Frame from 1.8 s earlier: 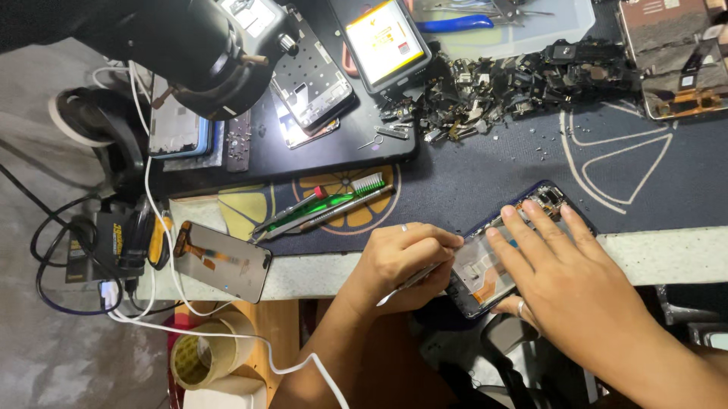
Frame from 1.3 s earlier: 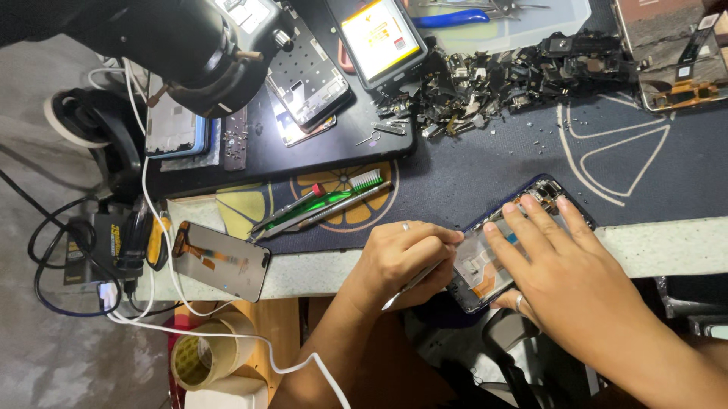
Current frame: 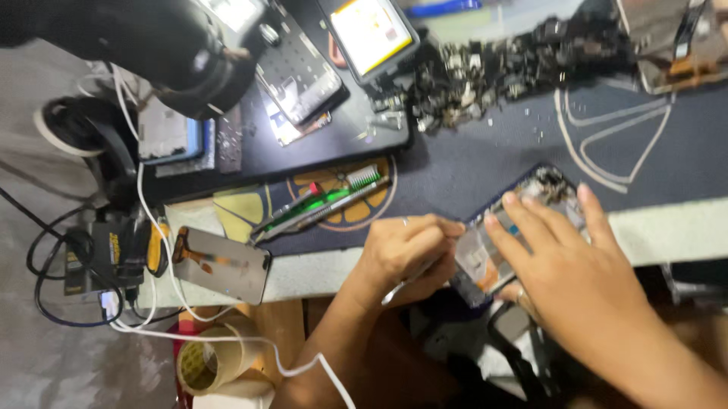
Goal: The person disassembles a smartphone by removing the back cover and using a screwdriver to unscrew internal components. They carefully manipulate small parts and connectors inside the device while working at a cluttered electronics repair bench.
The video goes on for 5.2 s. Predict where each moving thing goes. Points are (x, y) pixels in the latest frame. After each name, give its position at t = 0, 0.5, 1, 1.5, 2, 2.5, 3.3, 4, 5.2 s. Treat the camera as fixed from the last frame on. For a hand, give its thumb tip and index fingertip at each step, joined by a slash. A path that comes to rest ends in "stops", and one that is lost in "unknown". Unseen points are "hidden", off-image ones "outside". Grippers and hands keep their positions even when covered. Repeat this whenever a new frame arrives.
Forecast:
left hand: (448, 248)/(444, 249) (457, 243)/(449, 249) (460, 239)/(452, 244) (450, 248)/(446, 249) (452, 243)/(445, 248) (454, 245)/(446, 248) (456, 240)/(447, 248) (450, 244)/(444, 252) (457, 240)/(452, 245)

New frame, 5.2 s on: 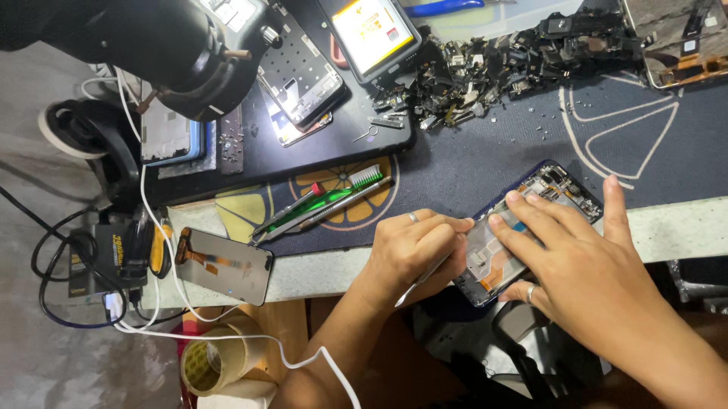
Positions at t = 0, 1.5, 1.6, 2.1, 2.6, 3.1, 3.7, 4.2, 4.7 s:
thin metal pry tool: (423, 278) (428, 282) (431, 279) (422, 274) (432, 269) (432, 271) (437, 254) (424, 267) (433, 266)
left hand: (458, 237)/(453, 242) (464, 236)/(458, 243) (467, 236)/(461, 241) (460, 240)/(446, 247) (470, 234)/(457, 238) (467, 235)/(460, 238) (476, 228)/(465, 232) (465, 239)/(458, 242) (470, 235)/(465, 238)

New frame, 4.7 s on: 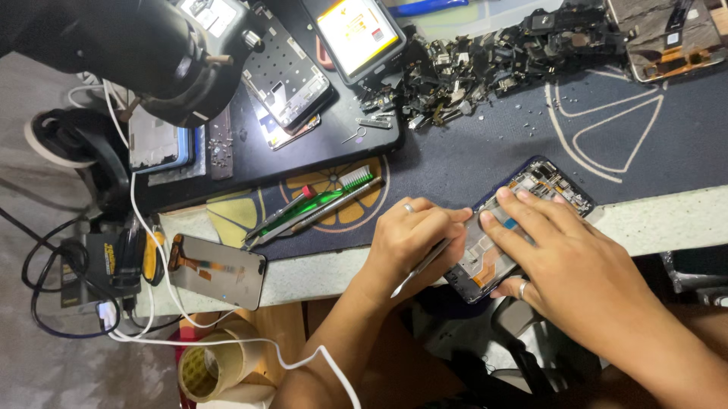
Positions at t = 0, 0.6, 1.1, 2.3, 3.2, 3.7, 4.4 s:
right hand: (513, 287)/(486, 215) (508, 288)/(484, 214) (505, 286)/(486, 212) (508, 282)/(479, 213) (478, 220)/(471, 210) (477, 210)/(480, 203) (497, 185)/(493, 184)

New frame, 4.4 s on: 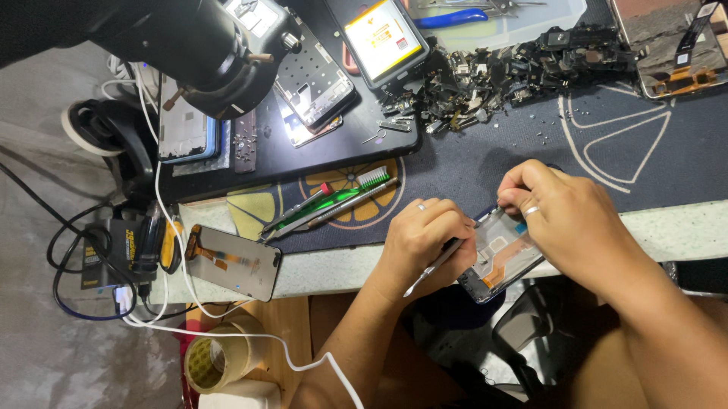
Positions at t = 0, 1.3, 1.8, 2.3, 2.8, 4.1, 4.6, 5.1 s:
thin metal pry tool: (435, 266) (437, 264) (439, 258) (447, 251) (438, 255) (453, 245) (444, 243) (451, 245)
left hand: (467, 238)/(463, 239) (468, 235)/(461, 235) (477, 232)/(470, 232) (483, 233)/(480, 227) (472, 230)/(471, 233) (489, 227)/(488, 222) (476, 230)/(477, 222) (490, 225)/(479, 224)
right hand: (517, 190)/(512, 190) (497, 189)/(484, 159) (522, 224)/(521, 202) (543, 238)/(514, 213) (540, 238)/(511, 214) (553, 238)/(513, 218) stops

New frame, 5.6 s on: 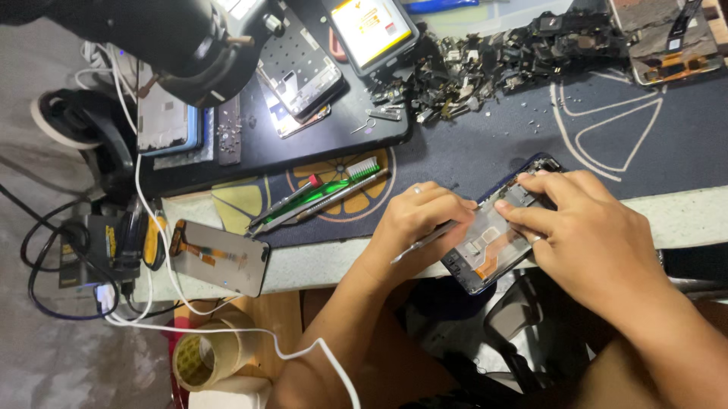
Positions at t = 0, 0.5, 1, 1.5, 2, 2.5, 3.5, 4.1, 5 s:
thin metal pry tool: (425, 240) (441, 237) (433, 242) (443, 235) (439, 240) (437, 238) (445, 259) (446, 262) (444, 266)
left hand: (463, 230)/(463, 223) (479, 221)/(475, 217) (473, 220)/(467, 222) (482, 217)/(476, 215) (479, 218)/(474, 216) (475, 216)/(470, 220) (478, 225)/(476, 225) (476, 228)/(473, 226) (475, 232)/(472, 229)
right hand: (540, 233)/(502, 209) (540, 233)/(504, 212) (539, 232)/(505, 209) (542, 232)/(502, 211) (541, 230)/(502, 210) (541, 232)/(500, 208) (494, 209)/(494, 196) (497, 192)/(499, 187) (515, 171)/(510, 163)

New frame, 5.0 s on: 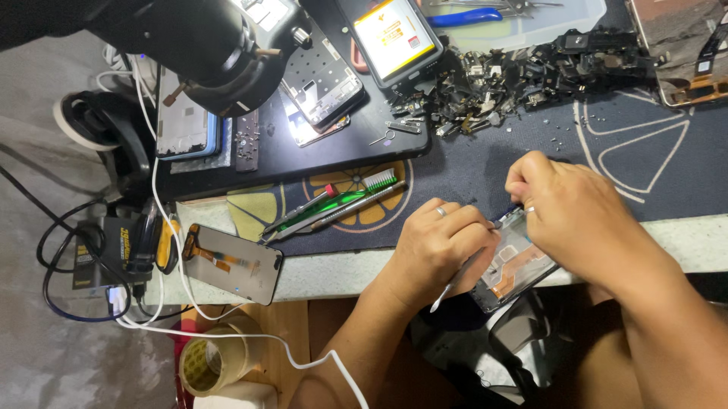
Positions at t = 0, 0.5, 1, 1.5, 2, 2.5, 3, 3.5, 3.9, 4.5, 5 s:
thin metal pry tool: (456, 281) (455, 283) (453, 275) (459, 263) (458, 258) (466, 251) stops
left hand: (489, 247)/(487, 245) (487, 251)/(490, 244) (484, 252)/(485, 246) (496, 236)/(491, 235) (497, 234)/(491, 233) (503, 231)/(496, 230) (495, 233)/(491, 228) (502, 230)/(498, 227) (494, 232)/(490, 230) (499, 228)/(495, 226) (498, 230)/(497, 228)
right hand: (530, 188)/(525, 179) (482, 175)/(490, 176) (539, 205)/(546, 177) (573, 245)/(523, 216) (573, 240)/(526, 216) (564, 241)/(527, 218) (568, 242)/(527, 218) (572, 241)/(529, 217) (572, 242)/(525, 218) (567, 239)/(526, 218) (551, 236)/(531, 213)

